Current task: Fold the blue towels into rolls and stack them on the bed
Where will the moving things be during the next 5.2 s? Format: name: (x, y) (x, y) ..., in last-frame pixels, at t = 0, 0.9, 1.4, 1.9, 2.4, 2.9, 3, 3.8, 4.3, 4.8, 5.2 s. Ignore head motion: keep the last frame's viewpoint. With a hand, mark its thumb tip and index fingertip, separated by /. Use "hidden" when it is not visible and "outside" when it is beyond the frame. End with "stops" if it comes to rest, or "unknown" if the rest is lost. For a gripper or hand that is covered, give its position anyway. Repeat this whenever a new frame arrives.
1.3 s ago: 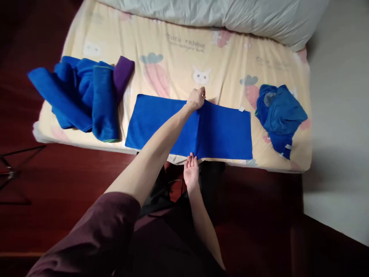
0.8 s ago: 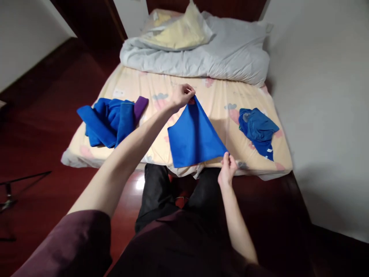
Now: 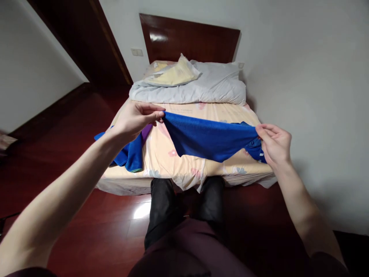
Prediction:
royal blue towel: (208, 137) (186, 120) (184, 150) (184, 155) (185, 154) (186, 157) (185, 157) (186, 156) (185, 152) stops
left hand: (166, 113)/(162, 112) (157, 118)/(155, 115) (167, 167)/(163, 166) (165, 174)/(161, 173) (171, 147)/(165, 148) (169, 140)/(170, 139) (169, 138)/(169, 138) (170, 136)/(171, 137) (180, 140)/(178, 135) (175, 157)/(173, 150) (166, 181)/(166, 171)
right hand: (256, 126)/(257, 127) (217, 123)/(219, 124) (203, 164)/(206, 165) (205, 171)/(211, 171) (200, 150)/(205, 150) (199, 139)/(200, 140) (200, 139)/(201, 140) (199, 137)/(200, 137) (190, 140)/(191, 135) (197, 153)/(199, 148) (206, 170)/(205, 165)

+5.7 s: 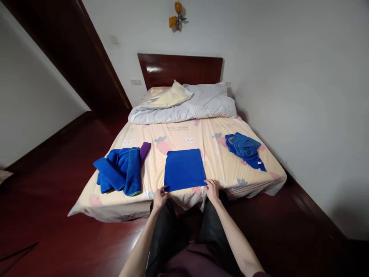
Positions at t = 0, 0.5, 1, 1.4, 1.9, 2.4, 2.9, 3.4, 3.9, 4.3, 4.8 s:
left hand: (166, 194)/(167, 187) (162, 195)/(166, 190) (163, 192)/(166, 189) (165, 184)/(165, 183) (165, 183)/(164, 187) (165, 184)/(165, 186) (164, 186)/(165, 188) (164, 188)/(160, 183) (168, 195)/(171, 184) (168, 190)/(172, 182) (163, 195)/(170, 189)
right hand: (206, 186)/(202, 181) (208, 187)/(204, 185) (204, 189)/(200, 186) (201, 179)/(201, 178) (203, 176)/(204, 179) (205, 176)/(205, 178) (204, 174)/(205, 177) (204, 173)/(205, 173) (202, 185)/(199, 178) (201, 184)/(194, 179) (207, 185)/(200, 181)

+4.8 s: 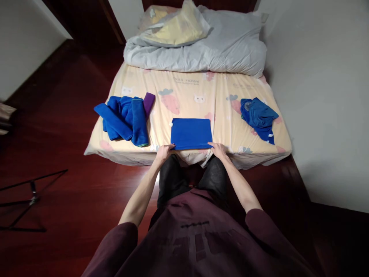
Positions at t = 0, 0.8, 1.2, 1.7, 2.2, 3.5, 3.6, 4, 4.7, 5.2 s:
left hand: (171, 150)/(177, 146) (173, 142)/(171, 143) (171, 141)/(170, 142) (171, 141)/(170, 144) (172, 142)/(170, 145) (172, 145)/(178, 141) (171, 148)/(177, 143) (173, 144)/(172, 143) (171, 143)/(169, 145) (171, 143)/(168, 145)
right hand: (213, 148)/(207, 144) (210, 141)/(213, 144) (209, 140)/(212, 143) (209, 139)/(211, 143) (209, 138)/(210, 141) (209, 144)/(204, 140) (209, 146)/(205, 142) (207, 141)/(208, 140) stops

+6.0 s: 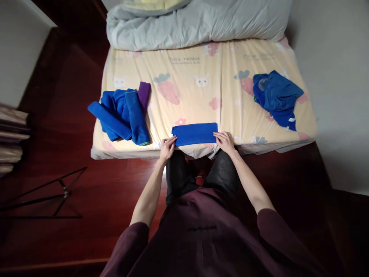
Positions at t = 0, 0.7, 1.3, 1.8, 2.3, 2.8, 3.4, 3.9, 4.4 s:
royal blue towel: (195, 134) (195, 131) (194, 131) (192, 132) (192, 132) (191, 130) (183, 125) (139, 107) (136, 110)
left hand: (176, 142)/(178, 139) (174, 141)/(175, 135) (173, 135)/(172, 135) (172, 135)/(168, 135) (172, 136)/(169, 134) (198, 137)/(195, 138) (180, 124)/(177, 124) (133, 107)/(131, 96) (134, 114)/(131, 104)
right hand: (216, 139)/(211, 136) (217, 136)/(214, 131) (216, 130)/(220, 135) (214, 128)/(216, 133) (214, 129)/(211, 122) (204, 131)/(200, 127) (201, 132)/(198, 122) (152, 132)/(157, 123) (143, 130)/(149, 121)

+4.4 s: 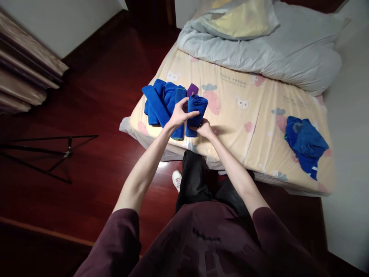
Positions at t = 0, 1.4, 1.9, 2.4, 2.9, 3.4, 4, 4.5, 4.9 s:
lighter faded blue towel: (310, 140) (310, 140) (310, 140) (310, 140) (313, 141) (261, 159) (243, 168) (211, 182) (202, 194)
left hand: (200, 114)/(195, 103) (199, 116)/(185, 91) (204, 128)/(206, 121) (193, 123)/(193, 118) (213, 194)/(215, 190) (238, 173)/(241, 165) (217, 178)/(216, 173) (206, 186)/(204, 179) (200, 186)/(191, 184)
right hand: (187, 128)/(193, 122) (192, 131)/(209, 112) (246, 172)/(248, 163) (302, 161)/(306, 157) (291, 154)/(295, 151) (239, 175)/(239, 161) (221, 192)/(222, 176) (220, 178)/(219, 173) (206, 187)/(200, 182)

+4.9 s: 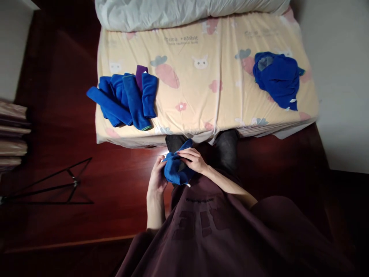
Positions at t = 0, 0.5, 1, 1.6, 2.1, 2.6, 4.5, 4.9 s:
lighter faded blue towel: (176, 165) (172, 167) (189, 153) (182, 159) (176, 156) (161, 166) (208, 79) (206, 100)
left hand: (169, 159)/(163, 161) (162, 161)/(159, 161) (181, 174)/(176, 171) (171, 160)/(172, 157) (134, 157)/(140, 152) (113, 180)/(108, 185) (137, 89)/(141, 88) (162, 123)/(165, 125)
right hand: (180, 158)/(175, 156) (177, 160)/(174, 159) (172, 166)/(172, 166) (186, 157)/(186, 160) (197, 167)/(202, 163) (235, 140)/(229, 136) (293, 76)/(291, 72) (258, 115)/(255, 115)

